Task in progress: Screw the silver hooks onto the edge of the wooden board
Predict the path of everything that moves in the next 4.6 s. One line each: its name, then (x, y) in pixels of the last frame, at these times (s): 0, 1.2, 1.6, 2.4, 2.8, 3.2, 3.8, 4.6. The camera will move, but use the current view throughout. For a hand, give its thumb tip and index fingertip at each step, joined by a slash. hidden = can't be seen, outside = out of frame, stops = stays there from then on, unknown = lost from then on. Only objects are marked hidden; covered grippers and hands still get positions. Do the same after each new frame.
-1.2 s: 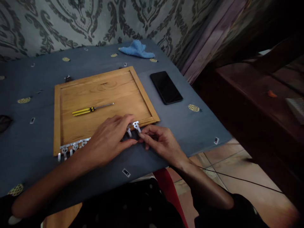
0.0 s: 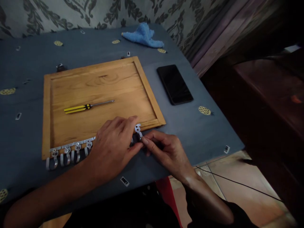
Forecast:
silver hook rail: (89, 143) (90, 143) (117, 135) (96, 142) stops
left hand: (137, 139)/(139, 121) (137, 138)/(137, 122) (130, 137)/(129, 112) (61, 95)/(64, 94) (36, 88)/(28, 83) (39, 86)/(31, 80) (38, 88)/(30, 82) (33, 91)/(27, 86)
right hand: (141, 137)/(142, 149) (149, 141)/(136, 136) (146, 142)/(136, 138) (144, 140)/(137, 139) (143, 141)/(134, 137) (144, 141)/(137, 139) (144, 142)/(133, 136) (144, 140)/(134, 137)

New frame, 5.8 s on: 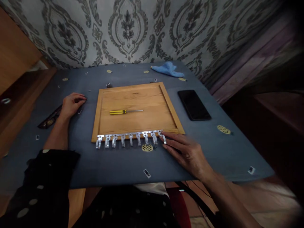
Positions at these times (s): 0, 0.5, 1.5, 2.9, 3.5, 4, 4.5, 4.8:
small screw: hidden hidden (101, 93) (158, 127) (161, 128) stops
left hand: (87, 99)/(85, 95) (87, 98)/(85, 95) (100, 93)/(100, 94) (158, 126)/(155, 131) (159, 127)/(156, 131) (160, 128)/(157, 131) (162, 127)/(158, 132) (162, 140)/(162, 129)

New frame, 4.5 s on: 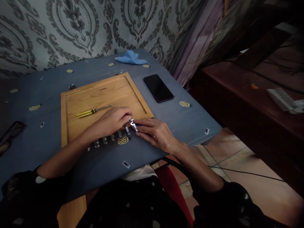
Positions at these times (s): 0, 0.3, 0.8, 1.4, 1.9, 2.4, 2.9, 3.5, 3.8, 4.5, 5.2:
left hand: (131, 117)/(129, 122) (133, 130)/(132, 119) (134, 132)/(133, 115) (133, 131)/(131, 114) (133, 130)/(132, 114) (133, 130)/(131, 115) (128, 121)/(132, 120) (130, 121)/(132, 123) (130, 119)/(131, 122) (130, 120)/(131, 122) (119, 110)/(121, 110)
right hand: (136, 132)/(132, 131) (136, 133)/(132, 131) (136, 133)/(131, 131) (137, 133)/(131, 128) (136, 133)/(128, 126) (136, 132)/(128, 126) (137, 132)/(128, 127) (137, 132)/(130, 128) (137, 132)/(129, 128) (137, 132)/(128, 124) (137, 132)/(128, 125)

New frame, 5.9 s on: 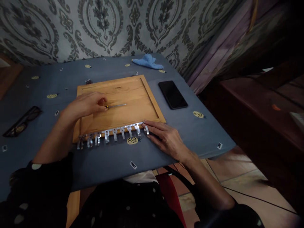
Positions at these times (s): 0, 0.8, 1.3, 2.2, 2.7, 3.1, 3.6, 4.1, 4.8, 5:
yellow and black screwdriver: (111, 111) (113, 114) (116, 112) (123, 125) (112, 120) (96, 129) (56, 135) (78, 128) (78, 118) (72, 124)

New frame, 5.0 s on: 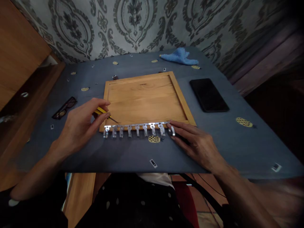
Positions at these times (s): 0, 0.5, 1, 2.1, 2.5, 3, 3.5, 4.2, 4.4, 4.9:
yellow and black screwdriver: (105, 114) (107, 120) (110, 118) (174, 101) (180, 107) (181, 110) (181, 110) (179, 111) (179, 111) (181, 109)
left hand: (107, 112)/(109, 105) (106, 119)/(113, 111) (108, 116)/(113, 110) (181, 100)/(192, 90) (182, 105)/(195, 96) (184, 107)/(196, 99) (182, 107)/(195, 100) (181, 110)/(192, 101) (182, 110)/(190, 98) (179, 107)/(194, 97)

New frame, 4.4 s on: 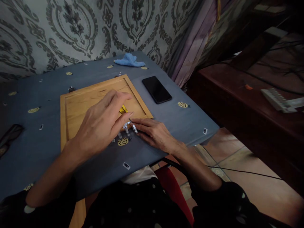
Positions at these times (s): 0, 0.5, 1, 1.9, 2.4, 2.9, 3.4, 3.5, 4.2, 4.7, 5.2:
yellow and black screwdriver: (126, 112) (126, 110) (127, 110) (127, 111) (127, 107) (128, 110) (128, 110) (129, 110) stops
left hand: (128, 111)/(131, 99) (125, 109)/(132, 98) (125, 110)/(131, 96) (130, 109)/(131, 99) (125, 108)/(129, 94) (126, 110)/(133, 98) (129, 108)/(132, 99) (128, 107)/(134, 98) (133, 105)/(139, 95) (131, 105)/(140, 95) (132, 105)/(137, 95)

